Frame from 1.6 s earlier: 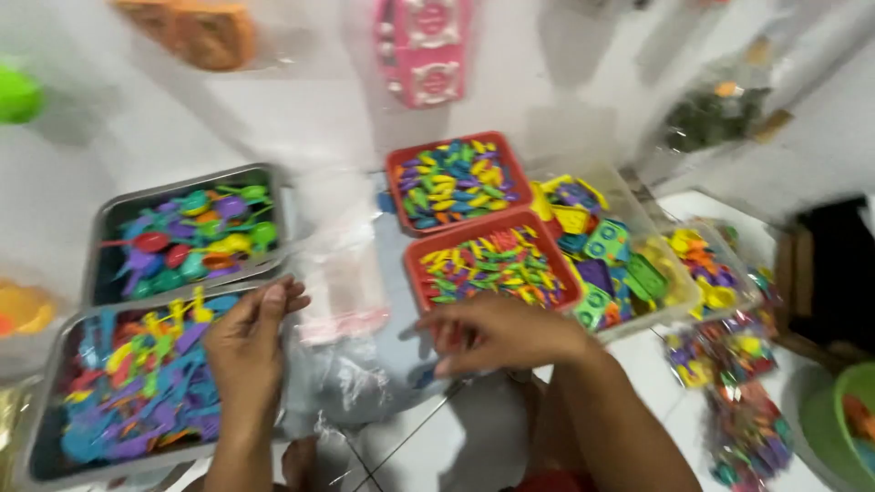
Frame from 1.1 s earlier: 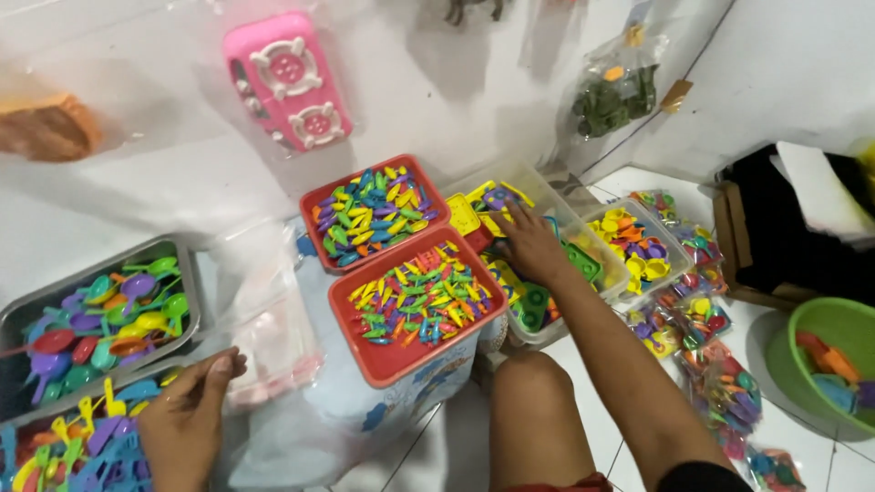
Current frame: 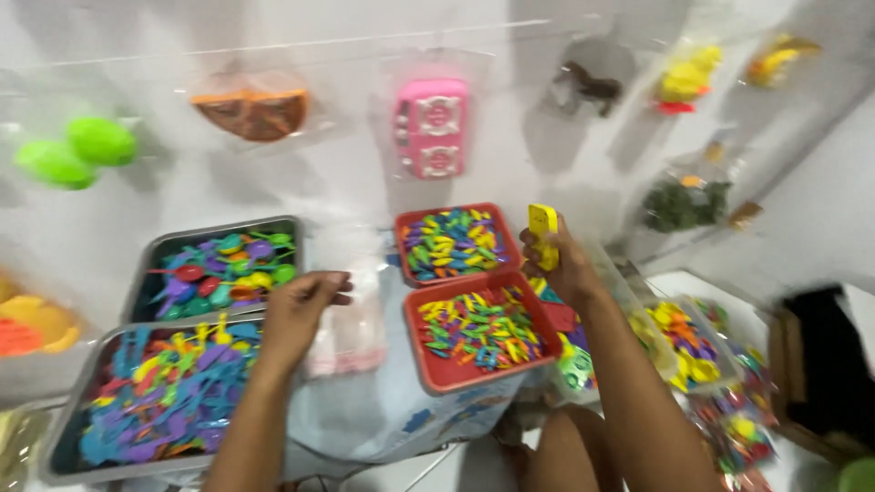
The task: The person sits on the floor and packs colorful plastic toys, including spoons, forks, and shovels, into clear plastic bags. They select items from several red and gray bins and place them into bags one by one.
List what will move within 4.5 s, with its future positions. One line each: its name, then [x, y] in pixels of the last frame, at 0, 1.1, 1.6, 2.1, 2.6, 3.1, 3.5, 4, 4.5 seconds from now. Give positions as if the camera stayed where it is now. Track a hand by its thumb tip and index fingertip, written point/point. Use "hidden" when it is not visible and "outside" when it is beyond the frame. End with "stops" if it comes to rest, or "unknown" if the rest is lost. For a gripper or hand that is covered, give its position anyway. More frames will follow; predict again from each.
yellow toy stove: [544, 235] [454, 271] [448, 265] [431, 263] [412, 274] [409, 272] [405, 285] [400, 287] [396, 293]
clear plastic bag: [342, 335] [379, 323] [385, 316] [389, 316] [392, 317] [388, 315] [387, 316] stops
left hand: [337, 277]/[347, 274] [356, 304]/[365, 301] [370, 305]/[372, 296] [370, 304]/[373, 296] [369, 304]/[377, 295] [363, 301]/[374, 292] [363, 300]/[375, 293] [366, 303]/[375, 295] [376, 308]/[378, 293]
right hand: [542, 236]/[537, 213] [457, 282]/[461, 264] [445, 276]/[469, 211] [434, 281]/[449, 251] [428, 290]/[434, 258] [425, 290]/[430, 241] [424, 290]/[420, 262] [417, 282]/[414, 265] [413, 287]/[410, 261]

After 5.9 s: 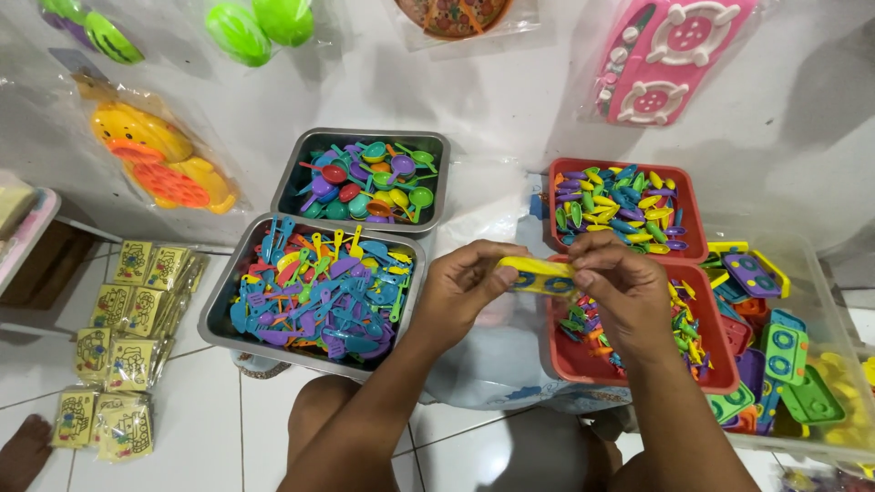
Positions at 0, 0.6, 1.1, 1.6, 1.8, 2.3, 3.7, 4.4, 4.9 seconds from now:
yellow toy stove: [539, 275] [525, 290] [530, 282] [513, 289] [521, 288] [531, 286] [524, 310] [526, 300] [530, 273]
clear plastic bag: [530, 294] [528, 282] [532, 282] [536, 249] [553, 243] [559, 230] [570, 211] [579, 190] [563, 176]
left hand: [512, 271]/[523, 252] [512, 276]/[511, 234] [521, 283]/[525, 269] [507, 262]/[515, 250] [522, 287]/[524, 244] [520, 276]/[526, 247] [524, 281]/[530, 263] [518, 291]/[524, 272] [526, 260]/[525, 244]
right hand: [574, 273]/[576, 269] [551, 282]/[547, 275] [562, 278]/[566, 266] [539, 288]/[538, 271] [550, 282]/[552, 276] [559, 274]/[560, 266] [552, 292]/[551, 243] [541, 286]/[537, 275] [555, 272]/[553, 243]

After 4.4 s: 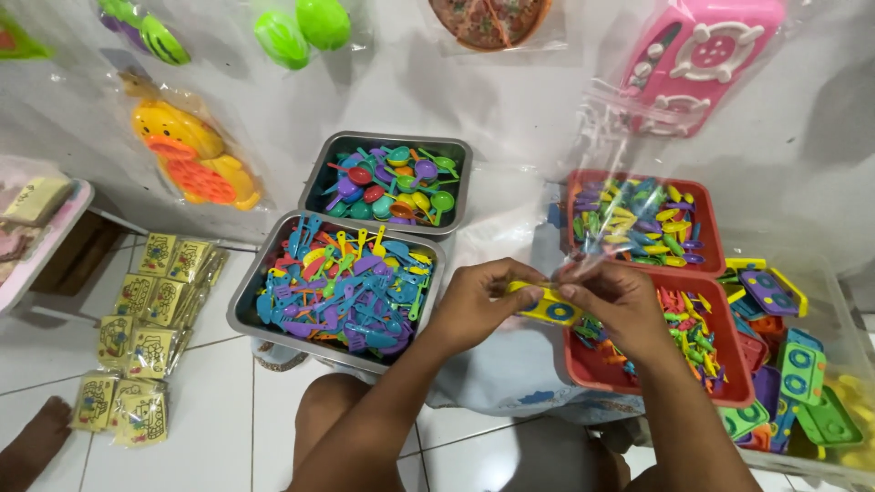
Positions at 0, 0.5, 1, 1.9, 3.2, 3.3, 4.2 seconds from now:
yellow toy stove: [545, 303] [550, 278] [542, 270] [539, 325] [504, 235] [504, 233] [538, 315]
clear plastic bag: [602, 198] [587, 184] [560, 220] [579, 269] [501, 236] [501, 237] [564, 278]
left hand: [538, 294]/[544, 276] [548, 264]/[547, 249] [540, 251]/[543, 238] [552, 312]/[564, 284] [510, 204]/[512, 204] [509, 207]/[509, 202] [543, 290]/[551, 293]
right hand: [560, 291]/[556, 280] [575, 278]/[574, 249] [569, 277]/[570, 249] [619, 265]/[614, 249] [439, 456]/[378, 389] [432, 444]/[386, 404] [639, 256]/[564, 255]

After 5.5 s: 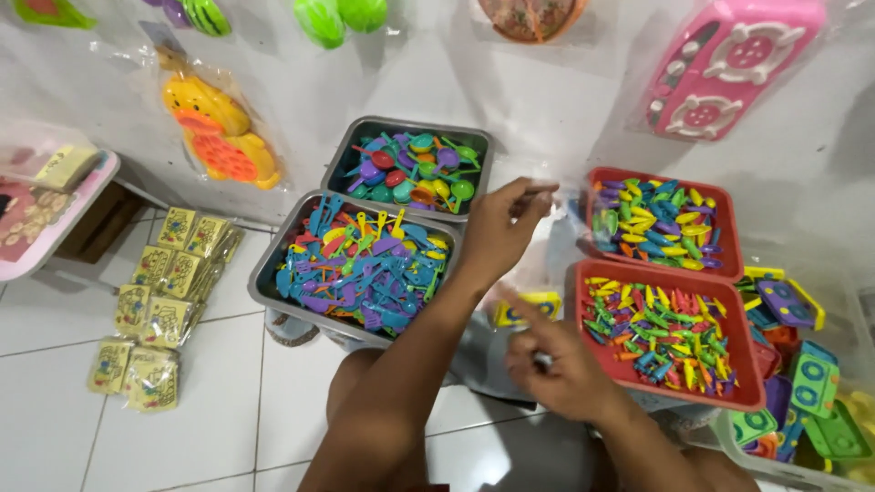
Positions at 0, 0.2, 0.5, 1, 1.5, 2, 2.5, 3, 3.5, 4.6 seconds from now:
yellow toy stove: [528, 309] [523, 310] [527, 302] [532, 300] [529, 313] [517, 282] [514, 283] [535, 299] [548, 323] [544, 327]
clear plastic bag: [544, 246] [540, 242] [546, 239] [542, 243] [525, 238] [529, 237] [528, 232] [543, 259] [532, 236] [537, 243]
left hand: [547, 198]/[558, 189] [550, 195]/[559, 187] [554, 199]/[565, 191] [536, 211]/[550, 196] [525, 199]/[531, 175] [542, 192]/[549, 184] [531, 192]/[540, 185] [543, 228]/[552, 209] [515, 211]/[522, 202] [514, 225]/[515, 214]
right hand: [510, 361]/[504, 286] [483, 377]/[452, 301] [500, 343]/[488, 300] [536, 312]/[536, 291] [541, 294]/[533, 285] [447, 483]/[384, 400] [443, 457]/[379, 392] [546, 309]/[572, 275] [535, 308]/[532, 293] [585, 327]/[575, 282]

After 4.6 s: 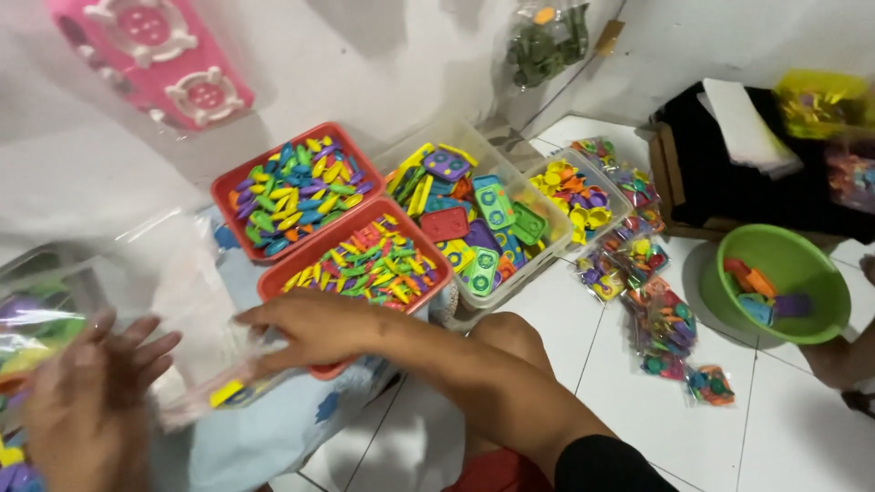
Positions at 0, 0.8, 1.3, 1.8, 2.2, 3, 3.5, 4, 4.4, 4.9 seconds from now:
yellow toy stove: [238, 390] [208, 375] [191, 367] [110, 394] [135, 435] [154, 425] [154, 440] [148, 449] [157, 443] [170, 441]
clear plastic bag: [144, 335] [128, 333] [119, 333] [46, 347] [96, 370] [149, 352] [148, 362] [136, 377] [140, 377] [150, 377]
small yellow toy pot: hidden hidden hidden hidden [232, 317] [216, 247] [168, 283] [172, 302] [166, 315] [163, 308]
right hand: [256, 366]/[234, 323] [580, 204]/[595, 189] [587, 198]/[587, 193] [471, 150]/[455, 131] [229, 306]/[215, 307] [225, 245]/[205, 219] [185, 279]/[176, 253] [180, 292]/[168, 268] [177, 306]/[165, 281] [171, 293]/[163, 274]

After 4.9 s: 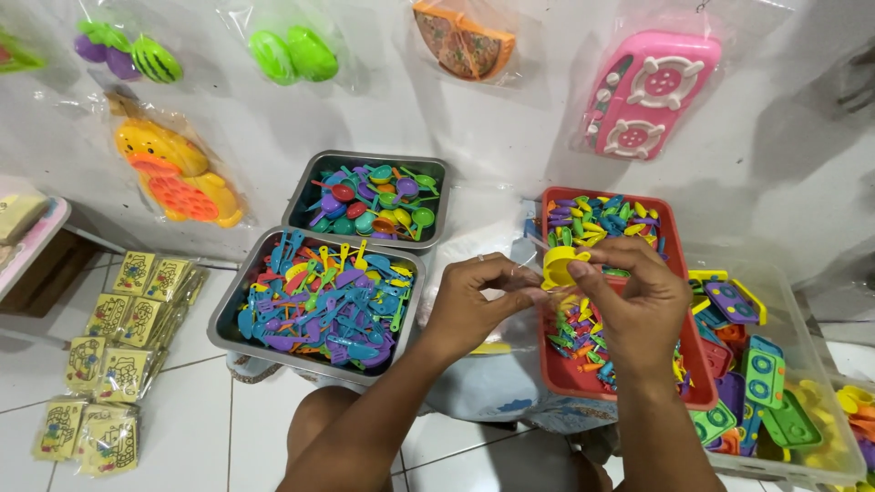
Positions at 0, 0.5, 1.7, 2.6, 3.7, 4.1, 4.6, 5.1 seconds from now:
yellow toy stove: [489, 350] [482, 356] [478, 336] [499, 340] [463, 304] [464, 306] [443, 312] [418, 319]
clear plastic bag: [511, 301] [508, 303] [505, 283] [524, 293] [476, 258] [468, 253] [478, 271] [424, 267]
small yellow toy pot: [562, 267] [554, 268] [505, 271] [523, 278] [522, 312] [525, 303] stops
left hand: [543, 296]/[541, 278] [548, 292]/[549, 260] [515, 265]/[507, 228] [528, 303]/[531, 260] [476, 239]/[477, 226] [463, 233]/[461, 222] [501, 254]/[502, 247] [409, 237]/[407, 227]
right hand: [575, 261]/[586, 248] [560, 267]/[574, 255] [549, 262]/[581, 213] [585, 268]/[578, 258] [528, 297]/[525, 285] [590, 272]/[586, 252] [597, 286]/[602, 265] [529, 290]/[532, 276]

